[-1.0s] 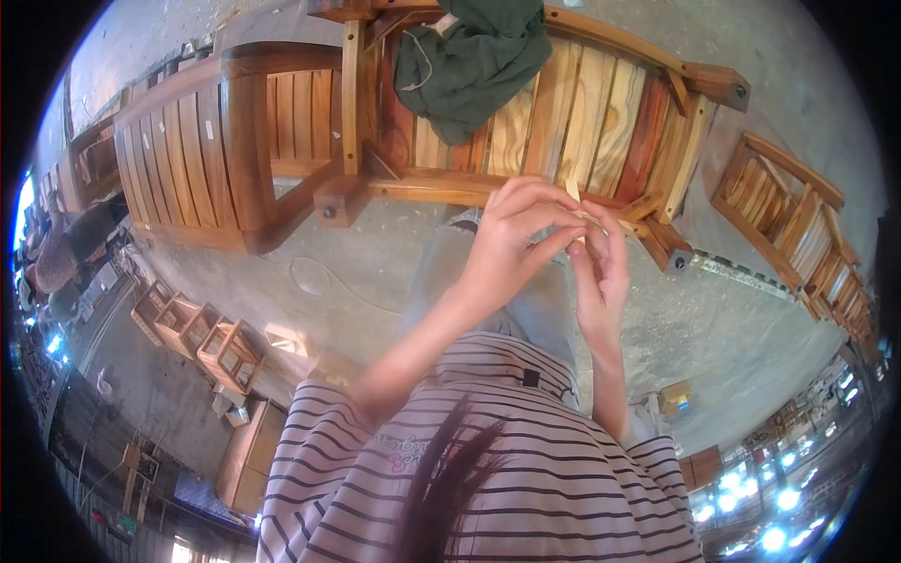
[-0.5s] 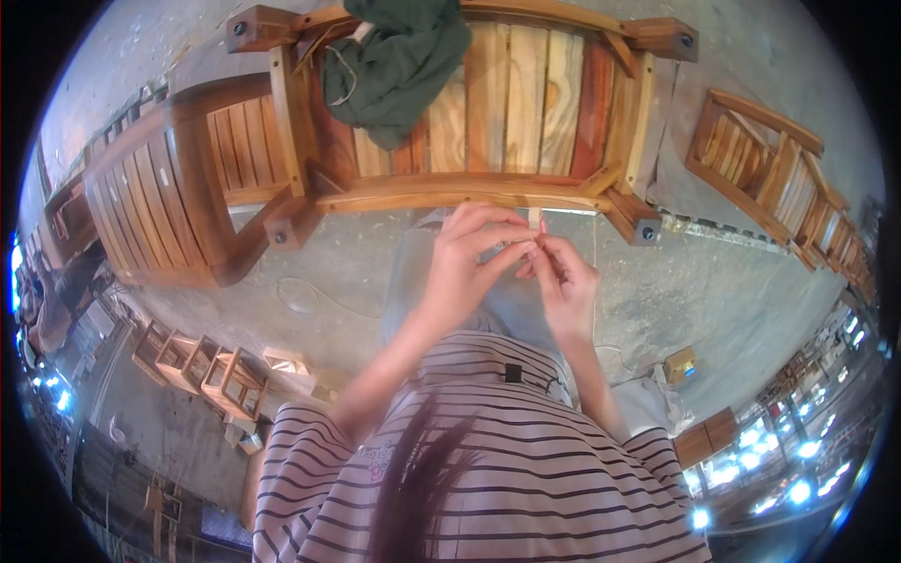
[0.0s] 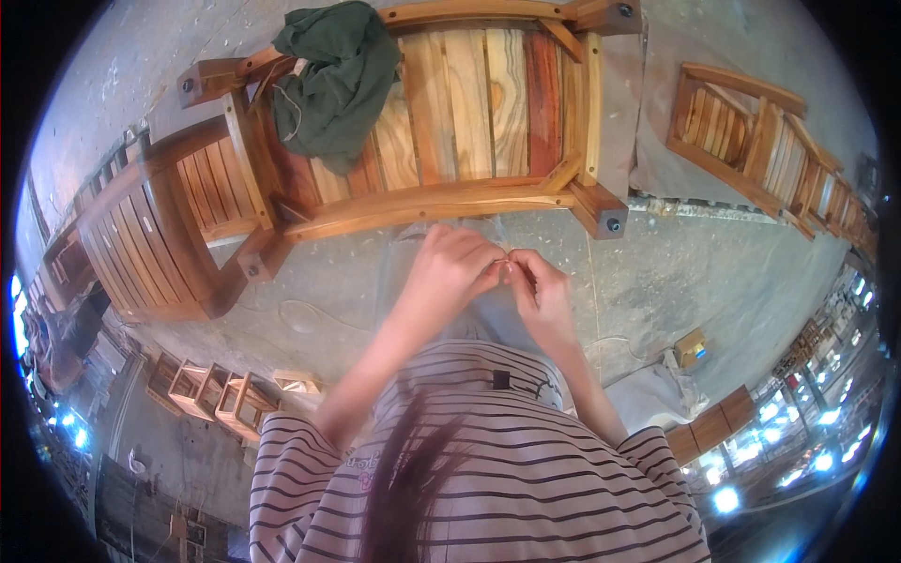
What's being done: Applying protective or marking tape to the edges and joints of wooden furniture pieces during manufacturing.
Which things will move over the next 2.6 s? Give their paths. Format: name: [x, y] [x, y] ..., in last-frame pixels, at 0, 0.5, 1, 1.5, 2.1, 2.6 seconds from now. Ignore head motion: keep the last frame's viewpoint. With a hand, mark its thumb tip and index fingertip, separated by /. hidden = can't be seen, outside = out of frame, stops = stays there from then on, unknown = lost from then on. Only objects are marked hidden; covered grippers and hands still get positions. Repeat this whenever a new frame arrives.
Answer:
roll of masking tape: [508, 265] [523, 277] [541, 275] [561, 269] [556, 267] [589, 272]
left hand: [496, 270]/[495, 257] [510, 292]/[513, 270] [524, 290]/[528, 272] [545, 272]/[537, 264] [521, 268]/[520, 267] [514, 179]/[511, 164]
right hand: [510, 267]/[507, 263] [518, 283]/[516, 283] [539, 277]/[534, 274] [554, 267]/[552, 263] [533, 274]/[534, 276] [581, 261]/[580, 261]

